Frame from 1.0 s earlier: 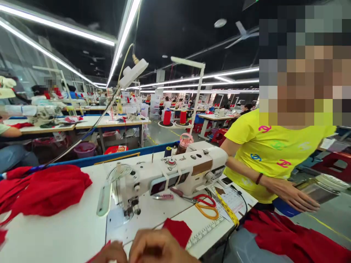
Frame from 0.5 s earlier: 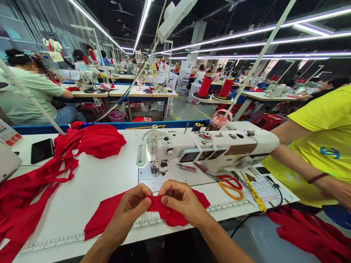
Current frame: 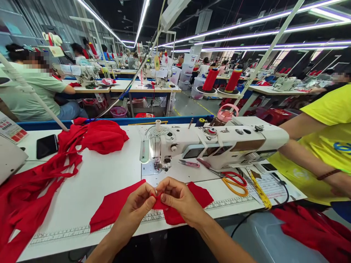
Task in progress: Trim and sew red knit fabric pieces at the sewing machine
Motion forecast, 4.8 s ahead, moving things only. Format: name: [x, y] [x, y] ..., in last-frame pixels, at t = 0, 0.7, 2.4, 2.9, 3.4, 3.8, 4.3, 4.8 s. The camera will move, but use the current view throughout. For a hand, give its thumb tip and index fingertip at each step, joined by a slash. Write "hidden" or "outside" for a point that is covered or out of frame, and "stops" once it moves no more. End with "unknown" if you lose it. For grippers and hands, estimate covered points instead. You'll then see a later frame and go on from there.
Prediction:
long red fabric band with wide ends: [158, 202] [153, 203] hidden hidden [154, 198] [149, 201] [146, 204] [138, 201]
scissors with red and yellow handles: [226, 178] [226, 178] [226, 178] [225, 172] [226, 184] [165, 197] [160, 197] [161, 199]
left hand: [156, 193]/[153, 200] [154, 199]/[150, 185] unknown
right hand: [159, 195]/[158, 193] [151, 205]/[149, 195] unknown

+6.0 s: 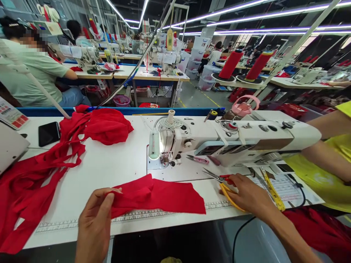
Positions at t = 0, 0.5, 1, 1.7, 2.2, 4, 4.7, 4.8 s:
long red fabric band with wide ends: [149, 195] [147, 193] [160, 193] [165, 200] [157, 215] [165, 193] [162, 185] [164, 183]
scissors with red and yellow handles: [222, 183] [228, 176] stops
left hand: [113, 191]/[113, 193] [121, 183]/[119, 183] [99, 203]/[99, 185] [167, 227]/[165, 205] [163, 241]/[161, 221] [140, 232]/[146, 223] [148, 189]/[160, 187] [147, 184]/[159, 182]
right hand: [221, 185]/[225, 181] [166, 219]/[160, 195] [216, 198]/[208, 190] [167, 208]/[163, 201] [167, 220]/[162, 212] [174, 222]/[170, 218] [171, 189]/[167, 189] [172, 182]/[168, 182]

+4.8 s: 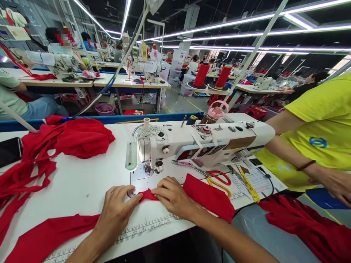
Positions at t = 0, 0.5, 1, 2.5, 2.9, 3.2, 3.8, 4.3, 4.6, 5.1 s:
long red fabric band with wide ends: [148, 195] [145, 197] [145, 195] [143, 198] [146, 193] [146, 175] [133, 195] [79, 183] [74, 178] [74, 178]
left hand: [129, 200]/[142, 196] [133, 194]/[140, 194] [132, 206]/[137, 194] [124, 209]/[135, 191] [84, 241]/[90, 219] [121, 210]/[122, 196] [83, 212]/[89, 217] [56, 168]/[64, 167] [63, 156]/[68, 155] [95, 144]/[92, 143]
right hand: [156, 193]/[152, 194] [152, 194]/[150, 191] [159, 201]/[149, 191] [160, 202]/[149, 192] [188, 193]/[176, 189] [170, 181]/[157, 178] [154, 207]/[145, 207] [74, 203]/[68, 195] [111, 213]/[95, 217] [129, 204]/[120, 208]

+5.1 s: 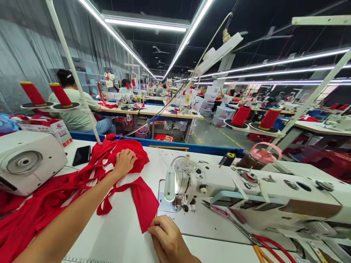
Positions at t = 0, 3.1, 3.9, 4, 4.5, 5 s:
red padded bra cup piece: [132, 155] hidden [138, 227] stops
white label with red loop: hidden [207, 227] [180, 256] [181, 255] [180, 253] [185, 260]
right hand: [156, 234]/[148, 234] [217, 225]/[210, 223] [180, 230]/[181, 239] [180, 230]/[183, 241] [252, 238]/[246, 232] outside/[270, 250]

